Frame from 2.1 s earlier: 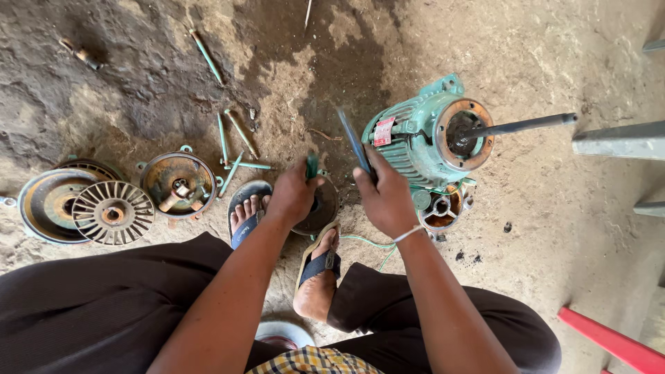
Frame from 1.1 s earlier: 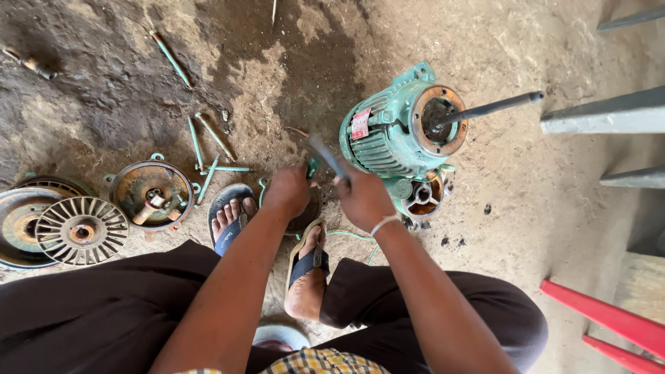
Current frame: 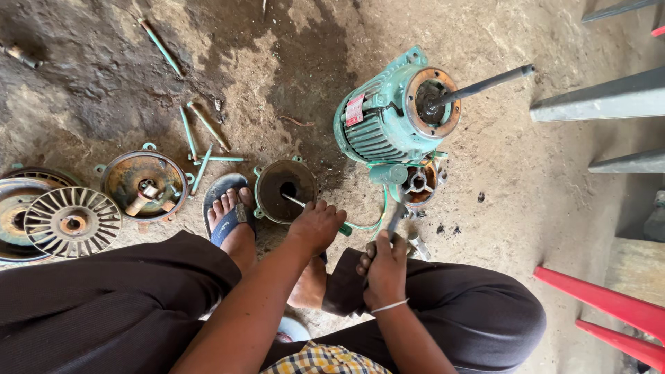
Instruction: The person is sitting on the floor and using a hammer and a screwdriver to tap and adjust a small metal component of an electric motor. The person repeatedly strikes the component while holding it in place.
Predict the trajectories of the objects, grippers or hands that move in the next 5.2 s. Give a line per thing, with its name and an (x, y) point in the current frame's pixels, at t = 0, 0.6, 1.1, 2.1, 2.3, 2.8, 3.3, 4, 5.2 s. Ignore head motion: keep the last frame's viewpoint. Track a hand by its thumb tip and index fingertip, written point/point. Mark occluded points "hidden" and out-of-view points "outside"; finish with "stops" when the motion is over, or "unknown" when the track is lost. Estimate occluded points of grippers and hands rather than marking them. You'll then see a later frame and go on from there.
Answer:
green-handled screwdriver: (317, 213) (314, 212) (261, 179) (232, 174) (266, 147) (276, 154) (278, 157) (279, 158) (274, 165)
steel chisel bar: (393, 225) (344, 237) (303, 232) (335, 174) (335, 153) (307, 125) (309, 134) (288, 156) (287, 145)
left hand: (331, 226)/(336, 218) (327, 225)/(331, 214) (272, 174)/(283, 159) (235, 191)/(231, 164) (257, 165)/(260, 133) (291, 150)/(278, 134) (287, 155)/(280, 146) (285, 164)/(276, 162) (281, 167)/(273, 150)
right hand: (381, 236)/(378, 242) (339, 243)/(336, 253) (294, 238)/(289, 239) (321, 186)/(320, 194) (327, 169)/(320, 179) (303, 144)/(312, 152) (308, 151)/(318, 161) (298, 158)/(303, 153) (299, 163)/(294, 130)

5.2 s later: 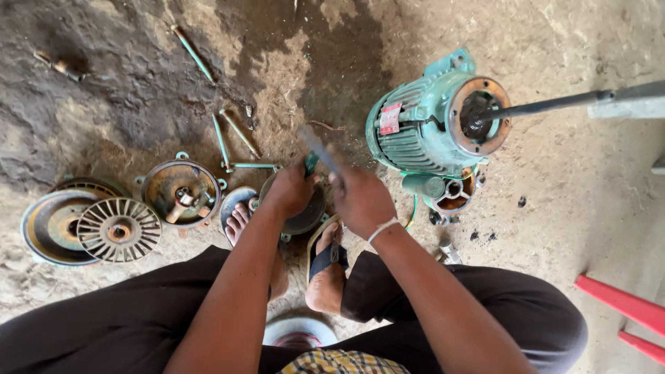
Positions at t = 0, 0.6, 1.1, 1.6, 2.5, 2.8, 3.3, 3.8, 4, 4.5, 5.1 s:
green-handled screwdriver: (309, 169) (318, 171) (317, 168) (315, 166) (319, 171) (321, 174) (328, 187) (332, 197) (332, 195) (337, 199) (335, 202)
steel chisel bar: (325, 158) (372, 137) (343, 162) (349, 153) (358, 157) (381, 155) (391, 193) (373, 217) (376, 217) (381, 218) (358, 217)
left hand: (315, 173)/(307, 153) (324, 178)/(319, 160) (324, 175)/(316, 157) (324, 171)/(318, 159) (326, 180)/(321, 163) (321, 186)/(321, 167) (326, 198)/(327, 183) (318, 208)/(334, 189) (315, 205)/(337, 189) (317, 216)/(340, 190) (311, 218)/(331, 203)
right hand: (337, 178)/(333, 142) (368, 164)/(383, 135) (347, 176)/(353, 147) (351, 177)/(356, 145) (356, 180)/(363, 150) (377, 182)/(390, 157) (374, 218)/(379, 222) (366, 236)/(370, 234) (366, 235)/(369, 240) (374, 234)/(370, 238) (360, 237)/(357, 234)

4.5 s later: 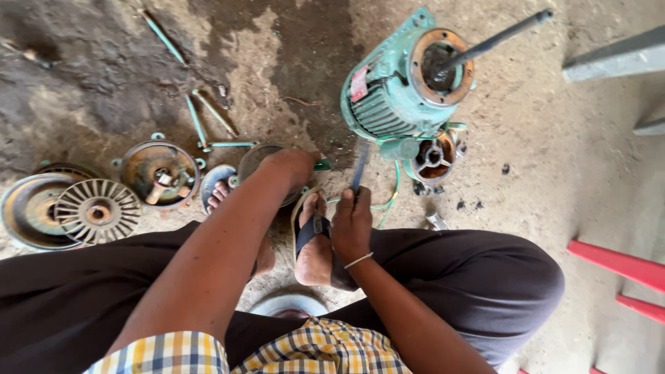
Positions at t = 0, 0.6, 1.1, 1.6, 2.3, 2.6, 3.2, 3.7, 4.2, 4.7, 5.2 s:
green-handled screwdriver: (316, 165) (315, 170) (305, 153) (310, 163) (311, 160) (312, 158) (315, 161) (317, 166) (314, 167) (273, 133) (264, 130)
steel chisel bar: (357, 175) (336, 178) (365, 163) (349, 182) (359, 163) (365, 164) (358, 167) (360, 176) (333, 173) (335, 98) (288, 92)
left hand: (296, 182)/(319, 157) (291, 185)/(311, 172) (302, 163)/(311, 147) (296, 168)/(313, 161) (294, 168)/(310, 157) (296, 165)/(314, 155) (294, 170)/(318, 149) (305, 176)/(314, 164) (299, 174)/(308, 168) (278, 140)/(269, 111) (271, 134)/(255, 123)
right hand: (351, 190)/(349, 196) (339, 197)/(337, 196) (352, 177)/(355, 187) (342, 188)/(344, 186) (346, 179)/(351, 186) (349, 177)/(353, 187) (343, 183)/(348, 186) (340, 194)/(341, 196) (335, 192)/(340, 187) (331, 120)/(341, 132) (293, 103)/(304, 98)

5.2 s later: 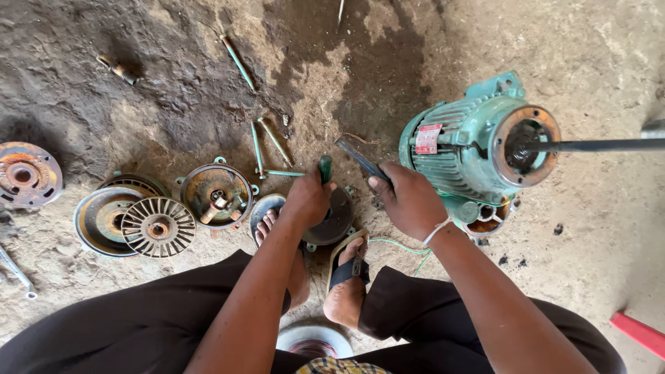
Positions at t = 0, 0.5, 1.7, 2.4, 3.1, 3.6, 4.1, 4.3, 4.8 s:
green-handled screwdriver: (324, 178) (321, 179) (321, 179) (319, 180) (317, 183) (316, 181) (308, 177) (303, 178) (300, 179)
steel chisel bar: (365, 163) (348, 137) (404, 156) (353, 161) (330, 169) (333, 163) (333, 125) (324, 106) (310, 164)
left hand: (331, 185)/(315, 168) (328, 186)/(314, 172) (330, 184)/(318, 176) (329, 184)/(316, 178) (327, 187)/(316, 184) (326, 185)/(312, 170) (318, 180)/(303, 175) (315, 179)/(303, 179) (312, 180)/(298, 175)
right hand: (369, 178)/(379, 169) (357, 161)/(349, 136) (373, 152)/(380, 149) (367, 180)/(365, 163) (343, 164)/(333, 144) (341, 172)/(343, 163) (346, 148)/(345, 120) (341, 133)/(341, 102) (319, 174)/(315, 158)

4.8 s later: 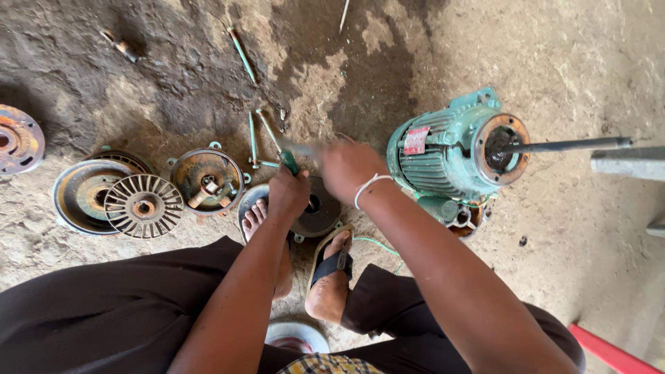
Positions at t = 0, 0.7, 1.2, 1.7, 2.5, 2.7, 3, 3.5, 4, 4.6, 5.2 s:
green-handled screwdriver: (292, 169) (294, 171) (271, 185) (308, 174) (340, 182) (333, 177) (326, 172) (333, 176) (337, 178) (328, 174) (326, 176)
steel chisel bar: (310, 151) (304, 162) (334, 166) (357, 206) (399, 176) (391, 165) (368, 133) (362, 129) (364, 149) (372, 112) (350, 178)
dark round motor end cover with center hole: (312, 207) (312, 207) (307, 207) (326, 214) stops
left hand: (304, 171)/(290, 166) (302, 171)/(289, 163) (276, 200)/(264, 192) (303, 187)/(301, 168) (345, 192)/(335, 159) (339, 185)/(329, 165) (332, 181)/(323, 163) (341, 183)/(332, 168) (340, 188)/(331, 172) (334, 180)/(323, 166) (332, 183)/(318, 162)
right hand: (319, 161)/(314, 146) (318, 175)/(319, 164) (330, 181)/(341, 179) (354, 214)/(363, 205) (392, 193)/(402, 195) (388, 184)/(397, 176) (371, 161)/(375, 133) (364, 163)/(364, 133) (365, 173)/(371, 153) (370, 141)/(375, 107) (348, 177)/(345, 151)

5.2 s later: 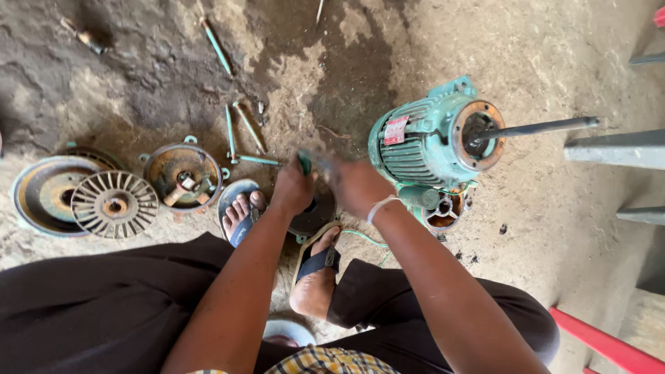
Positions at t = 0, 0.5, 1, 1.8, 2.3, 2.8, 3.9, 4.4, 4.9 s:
green-handled screwdriver: (306, 169) (307, 154) (296, 174) (271, 192) (296, 170) (318, 169) (295, 147) (276, 182) (293, 166)
steel chisel bar: (327, 164) (345, 159) (320, 127) (317, 162) (336, 191) (377, 141) (350, 129) (334, 172) (347, 186)
left hand: (312, 176)/(297, 156) (311, 160)/(297, 140) (306, 174)/(286, 158) (277, 202)/(258, 193) (294, 182)/(292, 168) (328, 175)/(316, 146) (295, 164)/(287, 149) (279, 195)/(263, 182) (289, 183)/(288, 163)
right hand: (325, 163)/(320, 139) (343, 176)/(351, 158) (323, 159)/(329, 127) (315, 180)/(325, 176) (333, 204)/(341, 200) (368, 164)/(378, 169) (345, 158)/(355, 157) (330, 188)/(336, 184) (345, 203)/(352, 199)

